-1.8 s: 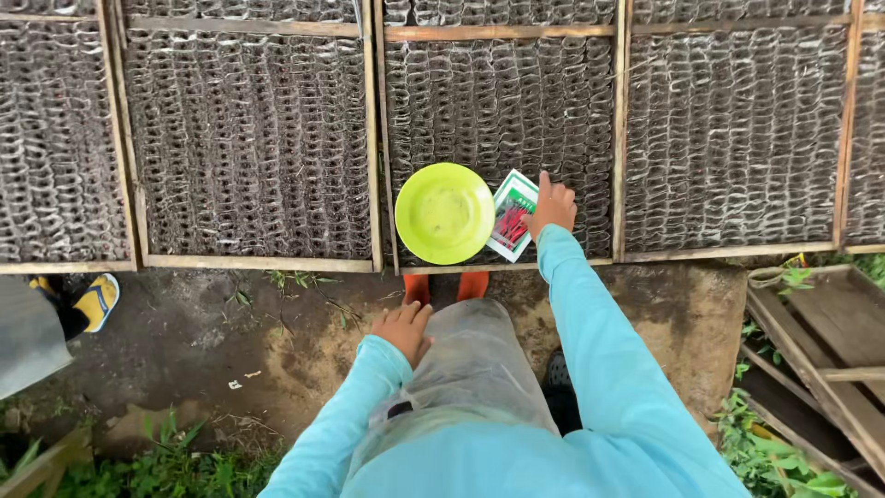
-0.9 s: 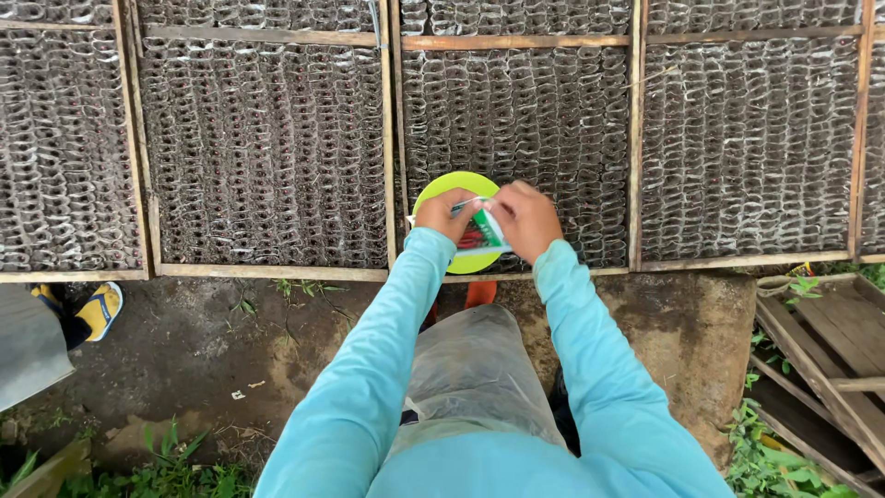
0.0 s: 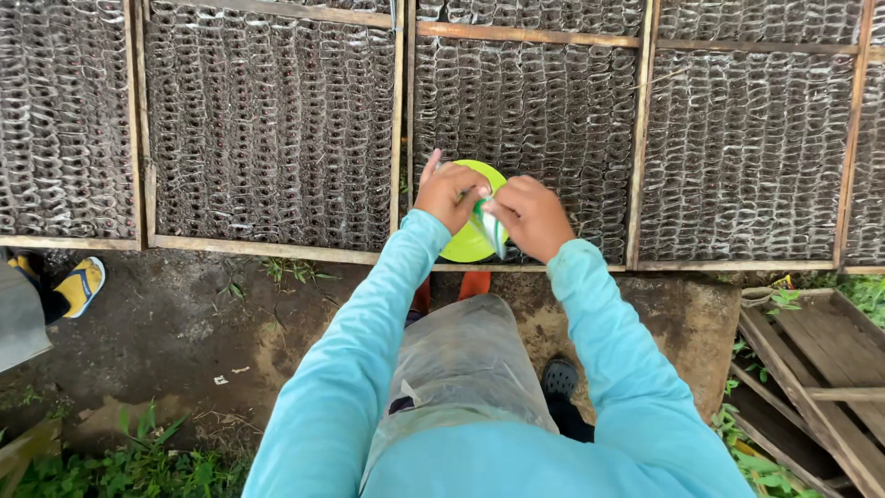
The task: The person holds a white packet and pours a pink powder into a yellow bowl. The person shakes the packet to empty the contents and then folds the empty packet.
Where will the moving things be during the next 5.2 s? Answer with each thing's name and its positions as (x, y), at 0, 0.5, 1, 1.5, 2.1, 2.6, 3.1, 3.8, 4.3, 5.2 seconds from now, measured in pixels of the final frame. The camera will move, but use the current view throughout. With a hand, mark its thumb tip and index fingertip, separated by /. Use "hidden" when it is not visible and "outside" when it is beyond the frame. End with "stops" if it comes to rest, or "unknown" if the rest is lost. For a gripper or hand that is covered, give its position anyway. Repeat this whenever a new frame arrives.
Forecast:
yellow-green plastic bowl: (465, 210) (464, 211) (517, 146) (512, 153) stops
white and green seed packet: (484, 219) (394, 206) (407, 201) (468, 175) (484, 187) (495, 175) (476, 184) (475, 196) (471, 203) (492, 204)
left hand: (489, 193)/(492, 196) (365, 196)/(373, 197) (383, 186)/(387, 184) (481, 158)/(482, 159) (504, 143)/(509, 147) (520, 156)/(513, 156) (508, 152)/(504, 154) (510, 181)/(509, 185) (493, 203)/(496, 204) (488, 190)/(490, 193)
right hand: (489, 210)/(497, 221) (498, 215)/(505, 217) (563, 159)/(568, 160) (493, 164)/(487, 156) (516, 154)/(512, 156) (517, 143)/(515, 148) (504, 137)/(510, 142) (531, 137)/(535, 142) (526, 133)/(535, 133) (531, 145)/(531, 139)

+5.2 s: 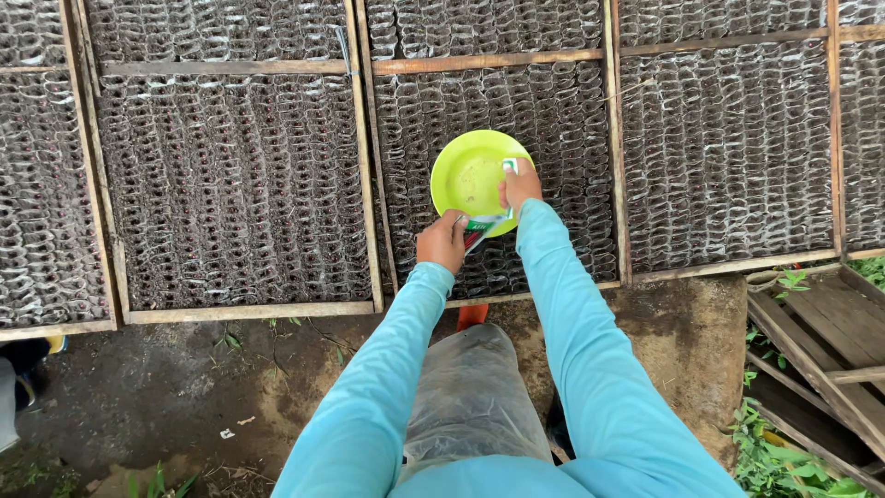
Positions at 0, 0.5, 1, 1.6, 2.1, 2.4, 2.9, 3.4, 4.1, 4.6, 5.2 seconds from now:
white and green seed packet: (473, 232) (471, 233) (475, 241) (476, 241) (485, 242) (472, 220) (472, 235) (467, 184) (454, 175) (475, 196) (470, 190)
narrow white and green packet strip: (509, 185) (508, 187) (507, 188) (513, 190) (525, 185) (532, 159) (520, 206) (534, 200) hidden hidden hidden
left hand: (466, 221)/(469, 224) (460, 219)/(464, 221) (458, 219)/(463, 219) (463, 227)/(469, 228) (475, 245)/(478, 256) (454, 227)/(460, 232) (453, 236)/(458, 237) (449, 216)/(457, 207) (478, 208)/(484, 200) (503, 241)/(472, 160) (488, 221)/(480, 175)
right hand: (505, 167)/(506, 161) (486, 173)/(486, 170) (503, 180)/(499, 171) (504, 174)/(502, 172) (542, 169)/(540, 170) (537, 155)/(530, 166) (512, 190)/(512, 188) (540, 177)/(545, 176) (482, 183)/(482, 184) (482, 201)/(482, 205) (488, 190)/(489, 197)

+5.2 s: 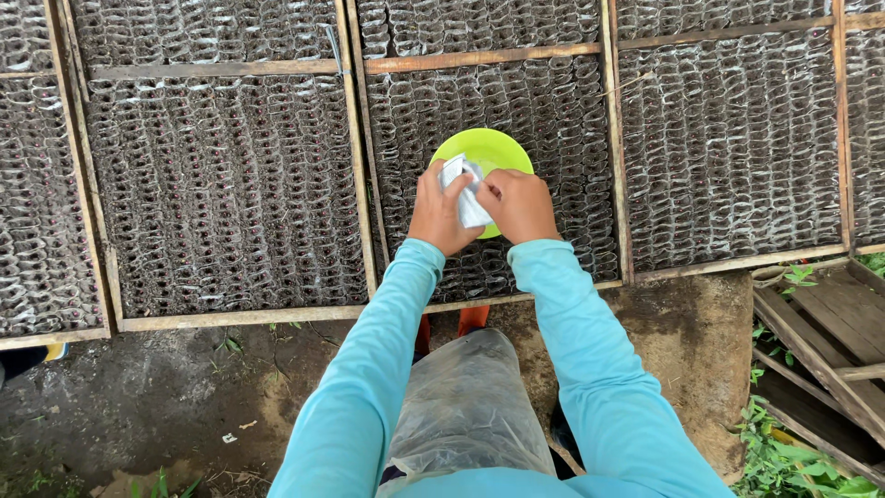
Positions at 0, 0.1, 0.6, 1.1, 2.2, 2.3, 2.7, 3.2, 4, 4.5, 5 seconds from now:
white and green seed packet: (465, 192) (462, 191) (460, 188) (452, 183) (442, 187) (442, 188) (447, 187) (449, 181) (458, 175) stops
narrow white and green packet strip: hidden hidden hidden (515, 201) (495, 178) (497, 177) (507, 183) (519, 190) (497, 236) (499, 235) (499, 242)
left hand: (484, 224)/(474, 177) (480, 220)/(473, 174) (477, 210)/(460, 167) (468, 209)/(437, 151) (457, 210)/(427, 158) (458, 209)/(428, 157) (461, 208)/(438, 157) (446, 192)/(465, 153) (468, 184)/(478, 155) stops
right hand: (483, 192)/(485, 199) (481, 193)/(484, 196) (478, 185)/(483, 183) (462, 214)/(468, 215) (491, 180)/(499, 184) (494, 178)/(500, 183) (488, 178)/(493, 178) (521, 195)/(514, 189) (479, 211)/(478, 189) (482, 208)/(490, 186) (476, 213)/(480, 184)

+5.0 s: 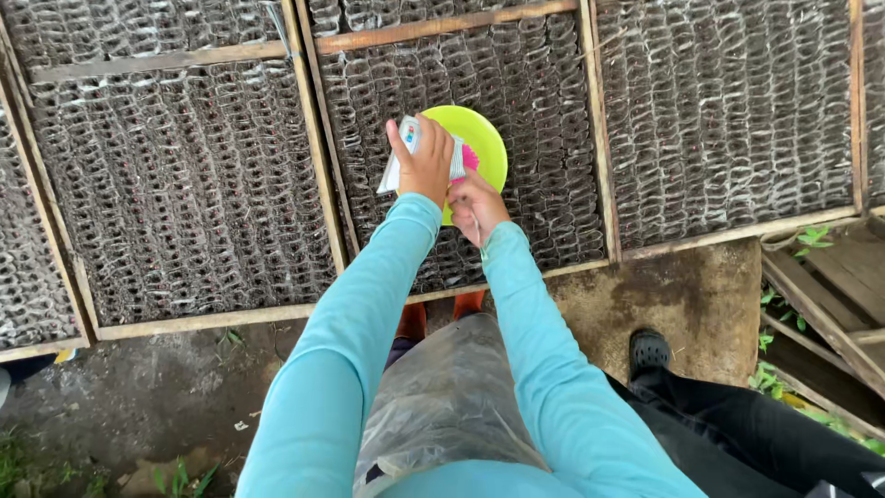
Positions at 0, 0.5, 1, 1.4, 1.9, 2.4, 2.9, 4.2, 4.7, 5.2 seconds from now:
white and green seed packet: (422, 156) (420, 156) (417, 153) (415, 160) (424, 176) (428, 165) (418, 162) (422, 165) (423, 161) (439, 144)
narrow white and green packet strip: (476, 227) (475, 227) (474, 222) (485, 221) (495, 196) hidden hidden (462, 210) stops
left hand: (437, 162)/(440, 133) (436, 160)/(438, 134) (431, 159)/(435, 132) (417, 165)/(426, 137) (446, 206)/(412, 151) (424, 193)/(434, 150) (408, 172)/(421, 143) (466, 197)/(413, 137) (466, 173)/(440, 131) (467, 173)/(440, 120)
right hand: (448, 198)/(453, 165) (450, 202)/(454, 173) (456, 204)/(459, 174) (468, 189)/(471, 164) (499, 161)/(495, 151) (470, 197)/(452, 188) (480, 193)/(455, 175) (451, 160)/(442, 150) (410, 206)/(422, 127) (433, 200)/(448, 115)

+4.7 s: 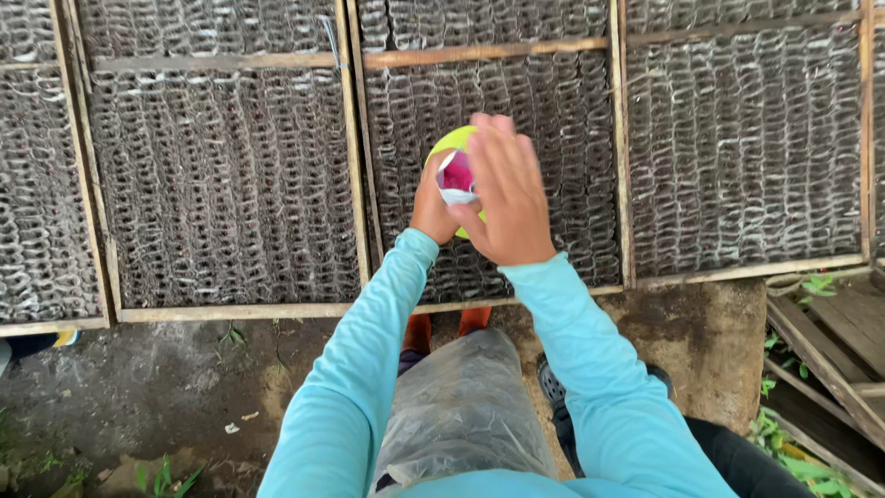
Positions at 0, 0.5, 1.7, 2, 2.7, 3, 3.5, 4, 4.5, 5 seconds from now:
white and green seed packet: (456, 177) (474, 162) (476, 176) (475, 170) (471, 169) (479, 173) (471, 173) (452, 152) (441, 182) (441, 169)
left hand: (496, 192)/(476, 150) (497, 191)/(477, 140) (500, 222)/(496, 152) (505, 206)/(490, 143) (502, 215)/(482, 146) (505, 201)/(497, 151) (501, 207)/(475, 145) (479, 171)/(427, 123) (397, 155)/(437, 154) (429, 156)/(430, 137)
right hand: (450, 216)/(470, 144) (472, 212)/(496, 135) (473, 232)/(474, 184) (454, 220)/(472, 160) (475, 225)/(476, 168) (464, 226)/(502, 187) (443, 235)/(475, 176) (434, 194)/(453, 186) (441, 217)/(446, 211) (420, 219)/(430, 172)

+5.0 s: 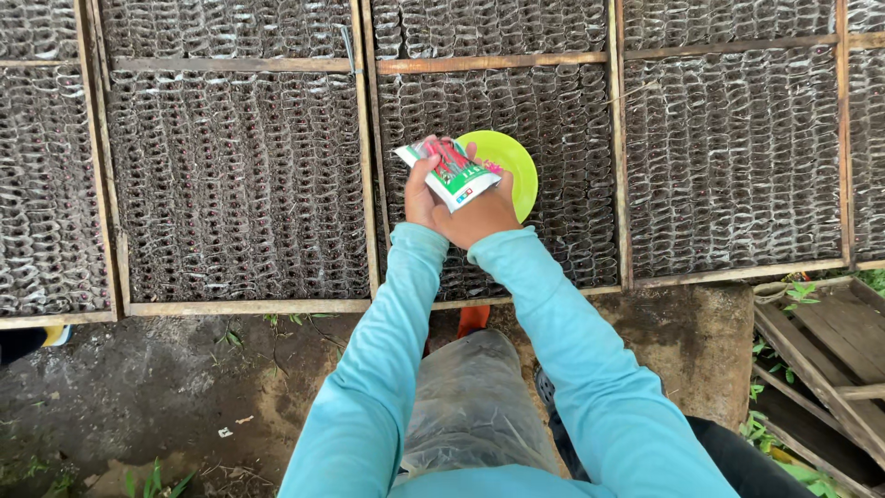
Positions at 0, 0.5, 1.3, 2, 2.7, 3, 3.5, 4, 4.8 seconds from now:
white and green seed packet: (451, 172) (455, 178) (455, 171) (459, 170) (460, 170) (461, 169) (463, 172) (462, 172) (430, 171)
left hand: (440, 159)/(438, 141) (458, 169)/(438, 136) (490, 167)/(442, 146) (497, 171)/(454, 158) (494, 170)/(446, 154) (493, 169)/(446, 153) (490, 167)/(446, 153) (486, 166)/(441, 153) (381, 153)/(427, 160)
right hand: (432, 218)/(440, 174) (438, 222)/(447, 180) (484, 192)/(485, 178) (493, 192)/(494, 176) (488, 201)/(498, 176) (487, 202)/(500, 175) (488, 197)/(510, 175) (480, 201)/(494, 169) (484, 202)/(477, 183)

